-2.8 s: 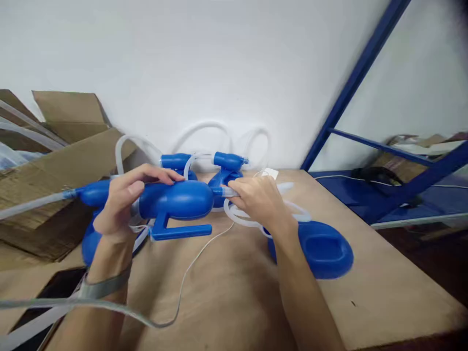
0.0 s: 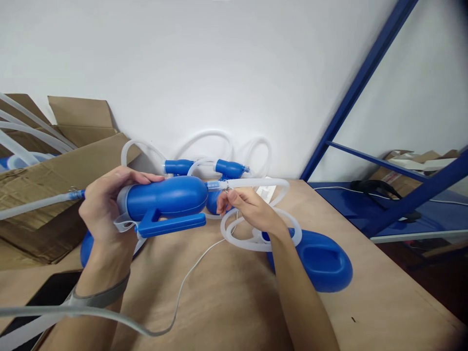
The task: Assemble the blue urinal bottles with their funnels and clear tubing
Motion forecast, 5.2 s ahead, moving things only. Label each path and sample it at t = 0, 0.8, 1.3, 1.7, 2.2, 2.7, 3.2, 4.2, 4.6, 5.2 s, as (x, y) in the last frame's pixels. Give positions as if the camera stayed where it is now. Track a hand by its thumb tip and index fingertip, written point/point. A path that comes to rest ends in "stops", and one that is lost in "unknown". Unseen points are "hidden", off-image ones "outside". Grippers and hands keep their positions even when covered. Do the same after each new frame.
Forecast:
blue funnel with handle: (167, 199) (164, 199) (158, 200) (154, 201) (148, 202) (149, 199) (151, 197) (154, 197) (178, 199) (219, 213)
clear corrugated tube: (271, 210) (274, 209) (274, 208) (275, 207) (274, 208) (274, 205) (273, 205) (274, 208) (253, 213) (262, 205)
right hand: (225, 188)/(222, 211) (214, 189)/(225, 211) (207, 194)/(221, 213) (201, 196)/(217, 219) (206, 192)/(201, 215) (210, 193)/(206, 210) (206, 192)/(212, 212) (199, 191)/(209, 209) (264, 223)/(261, 202) unknown

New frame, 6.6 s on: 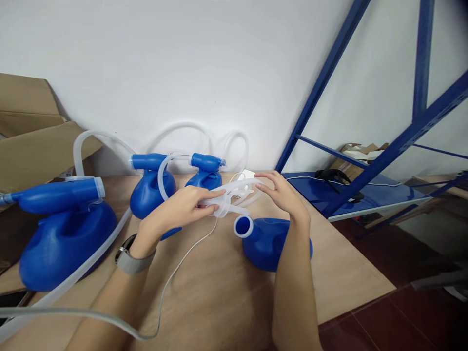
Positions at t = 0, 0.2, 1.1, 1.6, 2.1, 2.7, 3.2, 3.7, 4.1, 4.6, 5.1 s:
clear corrugated tube: (236, 193) (224, 202) (227, 201) (229, 200) (232, 199) (233, 198) (234, 207) (232, 207) (230, 210) (228, 209) (230, 214)
blue urinal bottle: (269, 244) (269, 244) (263, 248) (264, 249) (266, 249) (267, 249) (267, 257) (266, 257) (268, 257) (265, 260) (265, 260)
left hand: (217, 206)/(227, 193) (207, 212)/(220, 203) unknown
right hand: (256, 182)/(253, 177) (270, 207)/(266, 196) (274, 219)/(273, 228) (277, 220)/(277, 231) (278, 221)/(276, 230) (280, 221)/(278, 233) (259, 224)/(270, 235) (252, 231)/(266, 229) (252, 231)/(266, 230) (250, 232)/(266, 238) (248, 233)/(264, 239)

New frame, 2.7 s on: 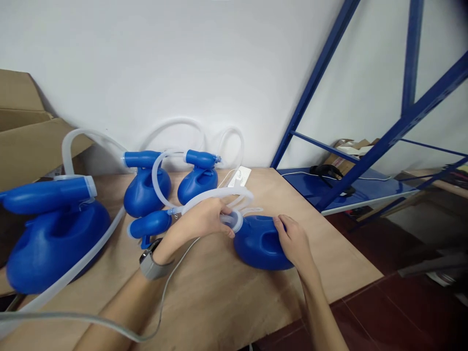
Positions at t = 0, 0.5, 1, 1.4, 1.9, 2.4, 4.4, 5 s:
blue funnel with handle: (150, 225) (150, 225) (150, 225) (150, 225) (150, 225) (150, 225) (152, 225) (152, 235)
clear corrugated tube: (228, 194) (229, 203) (228, 203) (226, 206) (223, 206) (226, 210) (228, 192) (231, 193)
blue urinal bottle: (263, 243) (262, 252) (261, 251) (264, 251) (260, 254) (260, 254) (277, 251) (267, 261)
left hand: (236, 235)/(231, 225) (246, 230)/(252, 228) (244, 223)/(243, 229) (238, 218)/(245, 219) (237, 221)/(243, 217) (237, 220)/(243, 220) (167, 220)/(177, 202) (195, 197)/(195, 193)
right hand: (275, 216)/(274, 227) (255, 220)/(266, 230) (247, 227)/(262, 224) (248, 227)/(262, 225) (246, 227)/(262, 232) (244, 228)/(260, 233) (289, 218)/(299, 235) (268, 225)/(274, 226)

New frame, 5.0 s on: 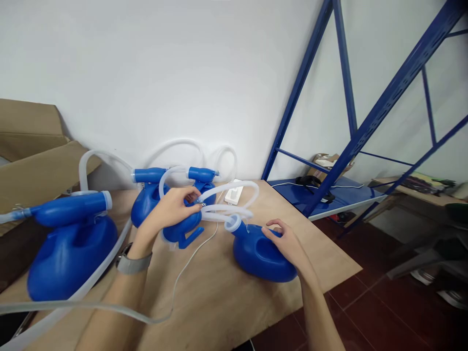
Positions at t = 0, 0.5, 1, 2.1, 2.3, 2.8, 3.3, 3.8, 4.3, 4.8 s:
blue funnel with handle: (183, 226) (240, 222) (267, 272) (248, 202) (256, 206) stops
clear corrugated tube: (230, 200) (304, 197) (328, 251) (279, 185) (277, 193) stops
blue urinal bottle: (263, 253) (289, 248) (268, 234) (265, 200) (264, 196) stops
blue urinal bottle: (204, 191) (204, 191) (204, 191) (204, 191) (204, 191) (198, 207) (203, 230) stops
blue funnel with handle: (202, 175) (202, 175) (202, 175) (202, 175) (202, 175) (208, 179) (202, 196) (200, 197) (200, 197) (207, 197)
clear corrugated tube: (227, 148) (227, 148) (227, 148) (227, 148) (227, 148) (189, 236) (200, 262) (200, 262) (203, 269) (200, 262)
translucent funnel cap: hidden hidden hidden (187, 172) (187, 172) (194, 177) (184, 197) (184, 196) (181, 197) (177, 196)
left hand: (202, 204)/(201, 201) (247, 221)/(255, 217) (271, 260)/(277, 253) (161, 188)/(150, 180) (168, 191)/(159, 181) (179, 195)/(165, 181) (200, 204)/(196, 185) (185, 186)/(188, 194) (181, 199)/(182, 194) (171, 189)/(172, 201)
right hand: (262, 226)/(267, 227) (315, 257)/(316, 237) (278, 247)/(271, 247) (239, 183)/(249, 186) (206, 181)/(212, 164) (210, 184)/(211, 174) (206, 203)/(203, 188) (200, 204)/(201, 189) (199, 205)/(200, 189) (209, 205)/(204, 190)

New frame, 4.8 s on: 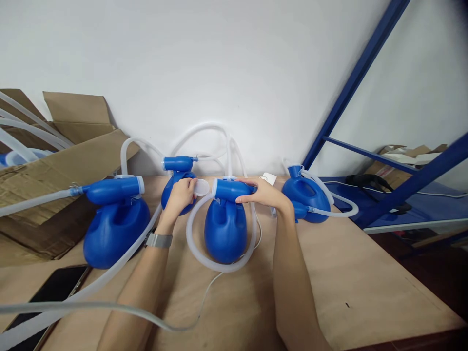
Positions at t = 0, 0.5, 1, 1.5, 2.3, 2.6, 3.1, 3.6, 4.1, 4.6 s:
blue urinal bottle: (226, 231) (231, 234) (240, 240) (236, 237) (233, 237) (231, 236) (227, 237) (223, 236) (222, 235) (234, 219)
blue funnel with handle: (233, 191) (241, 194) (240, 197) (238, 195) (232, 196) (228, 196) (226, 195) (221, 195) (216, 193) (210, 186)
clear corrugated tube: (222, 268) (228, 273) (238, 280) (233, 277) (227, 276) stops
translucent funnel cap: (201, 187) (192, 192) (198, 219) stops
white plastic ring: (216, 188) (222, 191) (221, 198) (219, 193) (190, 213) (182, 223) stops
left hand: (196, 178)/(197, 191) (188, 187)/(187, 194) (201, 200)/(197, 200) (228, 197)/(213, 201) (194, 215)/(191, 217) (208, 191)/(207, 186) (220, 204)/(215, 188) (217, 204)/(213, 186) (213, 204)/(207, 192) unknown
right hand: (235, 200)/(230, 183) (246, 203)/(242, 184) (244, 206)/(237, 187) (241, 205)/(234, 185) (236, 192)/(231, 184) (233, 183)/(229, 184) (230, 193)/(226, 182) (236, 206)/(247, 176) (210, 218)/(229, 217) (229, 204)/(243, 211)

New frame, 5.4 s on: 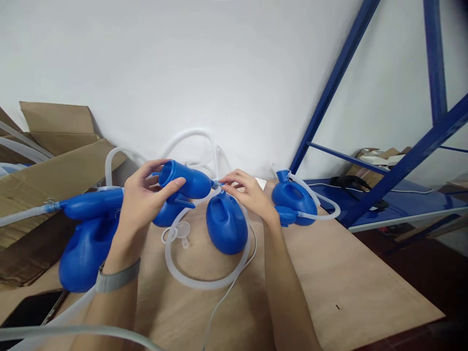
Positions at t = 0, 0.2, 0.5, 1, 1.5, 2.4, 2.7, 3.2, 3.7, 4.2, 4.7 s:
blue funnel with handle: (186, 182) (184, 183) (182, 182) (189, 169) (179, 163) (168, 158) (165, 158) (174, 162) (170, 162) (124, 161) hidden
clear corrugated tube: (208, 285) (209, 286) (208, 286) (203, 293) (195, 310) (190, 317) (188, 313) (183, 335) (216, 343) outside (221, 330)
left hand: (185, 178)/(172, 164) (180, 175)/(169, 161) (179, 174)/(166, 158) (172, 168)/(182, 158) (199, 175)/(186, 169) (185, 168)/(167, 160) (181, 169)/(173, 164) (185, 170)/(179, 166) (179, 175)/(177, 169) (148, 186)/(152, 153) unknown
right hand: (222, 186)/(217, 183) (221, 186)/(217, 183) (218, 185)/(215, 182) (219, 177)/(216, 177) (211, 178)/(206, 179) (196, 189)/(192, 178) (195, 196)/(185, 181) (202, 180)/(203, 195) (195, 182)/(213, 198) (180, 201)/(205, 209) (274, 155)/(266, 176)

